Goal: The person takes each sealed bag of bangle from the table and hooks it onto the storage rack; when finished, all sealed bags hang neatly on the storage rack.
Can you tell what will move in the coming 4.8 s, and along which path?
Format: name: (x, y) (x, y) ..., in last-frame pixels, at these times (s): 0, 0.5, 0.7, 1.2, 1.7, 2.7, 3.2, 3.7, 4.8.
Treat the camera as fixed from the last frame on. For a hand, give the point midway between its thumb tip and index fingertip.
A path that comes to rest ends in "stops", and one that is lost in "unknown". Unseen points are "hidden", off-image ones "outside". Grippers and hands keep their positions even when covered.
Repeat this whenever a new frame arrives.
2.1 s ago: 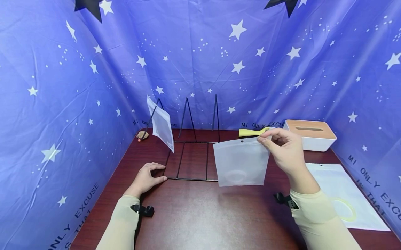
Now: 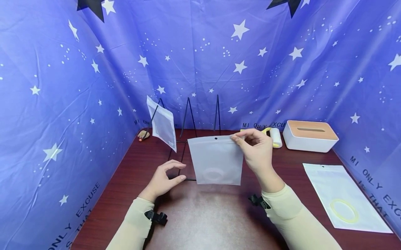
sealed bag with pale pink bangle: (217, 161) (210, 160) (209, 162) (207, 162) (204, 162) (192, 159) (189, 158) (187, 157) (182, 157)
left hand: (187, 173) (194, 177) (194, 179) (190, 178) (187, 177) (178, 173) (175, 173) (172, 172) (169, 172)
right hand: (238, 136) (232, 136) (231, 137) (228, 138) (224, 146) (210, 144) (207, 144) (206, 144) (201, 142)

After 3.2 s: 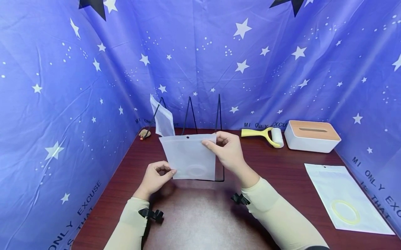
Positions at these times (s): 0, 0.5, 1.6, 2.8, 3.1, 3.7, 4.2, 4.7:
sealed bag with pale pink bangle: (190, 158) (188, 157) (184, 156) (183, 151) (183, 149) (185, 145) (185, 141) (187, 135)
left hand: (176, 172) (173, 172) (170, 171) (169, 166) (168, 162) (169, 157) (169, 152) (170, 147)
right hand: (208, 144) (208, 144) (202, 141) (205, 137) (205, 136) (206, 132) (206, 127) (207, 123)

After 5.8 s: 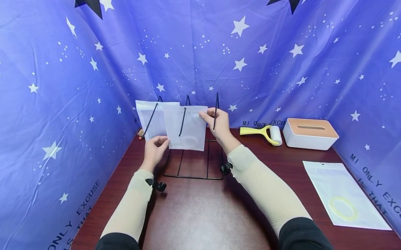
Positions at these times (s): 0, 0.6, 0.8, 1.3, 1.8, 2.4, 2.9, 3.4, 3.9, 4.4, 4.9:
left hand: (171, 140) (172, 138) (171, 138) (171, 138) (172, 138) (171, 139) (170, 143) (168, 151) (167, 160) (168, 164) (170, 168)
right hand: (203, 113) (204, 111) (204, 111) (205, 111) (207, 112) (214, 114) (225, 120) (243, 127) (263, 137) (286, 145) (309, 153)

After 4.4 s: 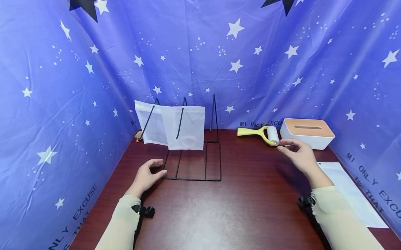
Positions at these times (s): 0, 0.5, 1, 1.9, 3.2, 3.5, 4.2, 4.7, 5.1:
sealed bag with yellow bangle: (341, 192) (341, 192) (341, 192) (341, 192) (328, 193) (327, 193) (327, 193) (323, 193) (323, 194)
right hand: (283, 145) (306, 152) (315, 158) (320, 165) (312, 169) (319, 163) (322, 162) (324, 165) (323, 167)

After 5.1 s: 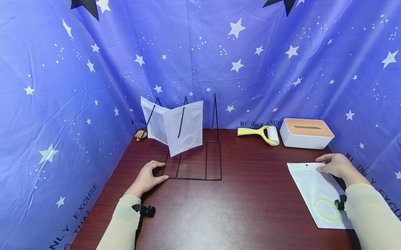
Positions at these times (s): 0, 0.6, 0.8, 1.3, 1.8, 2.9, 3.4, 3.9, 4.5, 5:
sealed bag with yellow bangle: (323, 193) (323, 194) (322, 193) (318, 190) (311, 184) (305, 177) (303, 173) (301, 163) (298, 157) (293, 156)
right hand: (323, 167) (320, 167) (320, 167) (321, 161) (321, 156) (329, 150) (331, 146) (330, 142) (329, 136) (324, 135)

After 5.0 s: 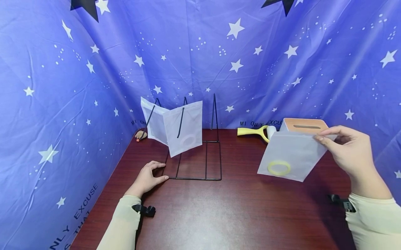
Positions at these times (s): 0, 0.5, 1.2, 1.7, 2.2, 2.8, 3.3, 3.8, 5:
sealed bag with yellow bangle: (293, 156) (288, 158) (277, 156) (268, 157) (259, 155) (250, 156) (245, 156) (238, 155) (223, 156)
left hand: (169, 172) (168, 172) (169, 172) (168, 172) (169, 172) (169, 172) (168, 171) (168, 168) (196, 172)
right hand: (323, 135) (317, 135) (307, 133) (298, 132) (288, 131) (277, 132) (270, 132) (262, 132) (244, 133)

